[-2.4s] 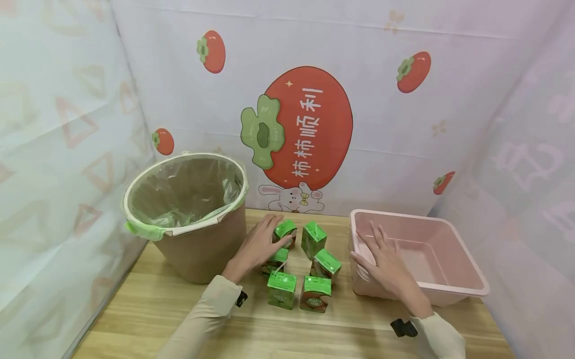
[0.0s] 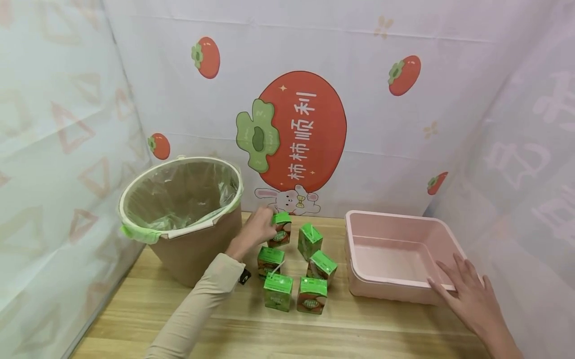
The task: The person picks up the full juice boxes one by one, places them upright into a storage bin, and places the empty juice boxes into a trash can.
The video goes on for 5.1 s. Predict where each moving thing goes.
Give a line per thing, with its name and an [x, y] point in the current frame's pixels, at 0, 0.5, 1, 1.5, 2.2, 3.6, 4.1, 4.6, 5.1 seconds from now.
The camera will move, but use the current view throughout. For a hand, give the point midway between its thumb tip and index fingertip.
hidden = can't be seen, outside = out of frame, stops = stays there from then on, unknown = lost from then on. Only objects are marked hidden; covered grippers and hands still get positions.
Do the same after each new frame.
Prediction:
green and brown juice box: [280, 228] [291, 217] [318, 221] [347, 230] [377, 237] [381, 265] [381, 266] stops
left hand: [274, 224] [288, 210] [316, 215] [346, 225] [375, 230] [382, 269] [378, 267] [381, 254] [363, 236]

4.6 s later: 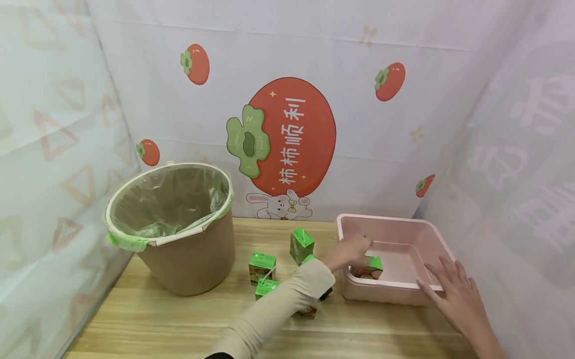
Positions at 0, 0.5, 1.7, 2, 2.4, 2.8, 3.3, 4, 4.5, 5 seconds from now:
green and brown juice box: [262, 267] [262, 267] [262, 267] [262, 267] [262, 268] [262, 268] [261, 267] [261, 258] [262, 252] [268, 247]
left hand: [371, 256] [353, 239] [278, 241] [273, 248] [270, 261] [267, 267] [266, 267] [266, 253] [267, 245] [273, 238]

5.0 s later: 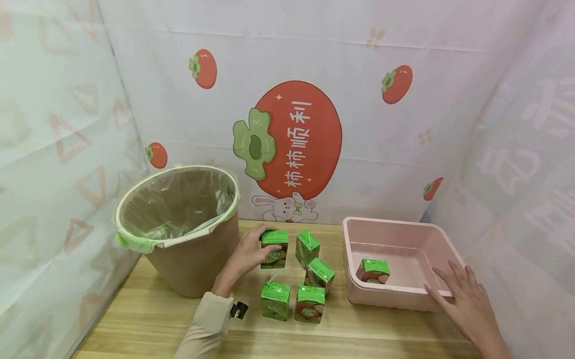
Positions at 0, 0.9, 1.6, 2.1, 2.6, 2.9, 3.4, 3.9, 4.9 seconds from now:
green and brown juice box: [274, 249] [296, 235] [324, 232] [346, 231] [363, 231] [368, 231] [377, 232] [381, 239] [381, 249]
left hand: [279, 240] [302, 227] [332, 222] [354, 222] [370, 222] [375, 222] [384, 224] [390, 232] [378, 246]

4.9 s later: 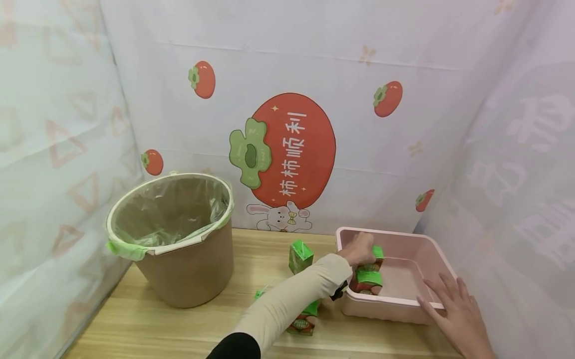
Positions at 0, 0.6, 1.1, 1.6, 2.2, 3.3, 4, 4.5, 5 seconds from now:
left hand: [371, 256] [371, 262] [372, 262] [377, 250] [367, 244] [311, 255] [313, 279] [313, 283] [313, 286]

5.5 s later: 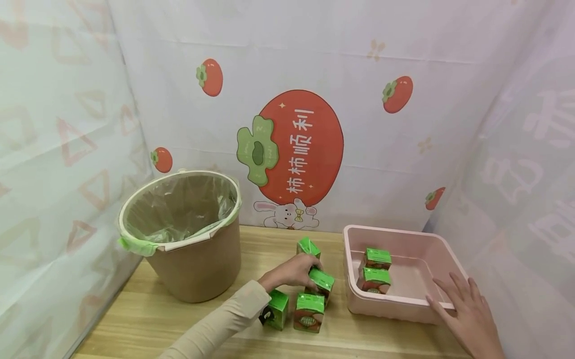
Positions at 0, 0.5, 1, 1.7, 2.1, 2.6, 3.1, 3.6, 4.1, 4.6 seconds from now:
green and brown juice box: [320, 283] [322, 277] [323, 270] [333, 257] [342, 249] [354, 240] [376, 242] [405, 255] [418, 269] [416, 280]
left hand: [321, 285] [323, 276] [325, 266] [337, 252] [347, 244] [360, 235] [382, 236] [413, 248] [427, 262] [423, 275]

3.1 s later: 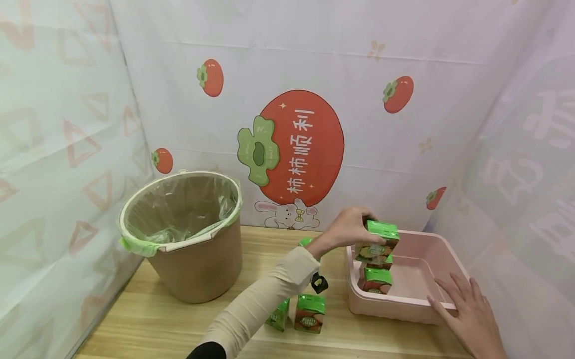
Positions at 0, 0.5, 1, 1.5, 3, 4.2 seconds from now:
green and brown juice box: [377, 242] [407, 255] [419, 269] [417, 280] [419, 290] [413, 289]
left hand: [384, 236] [414, 248] [429, 262] [424, 275] [422, 294] [402, 267]

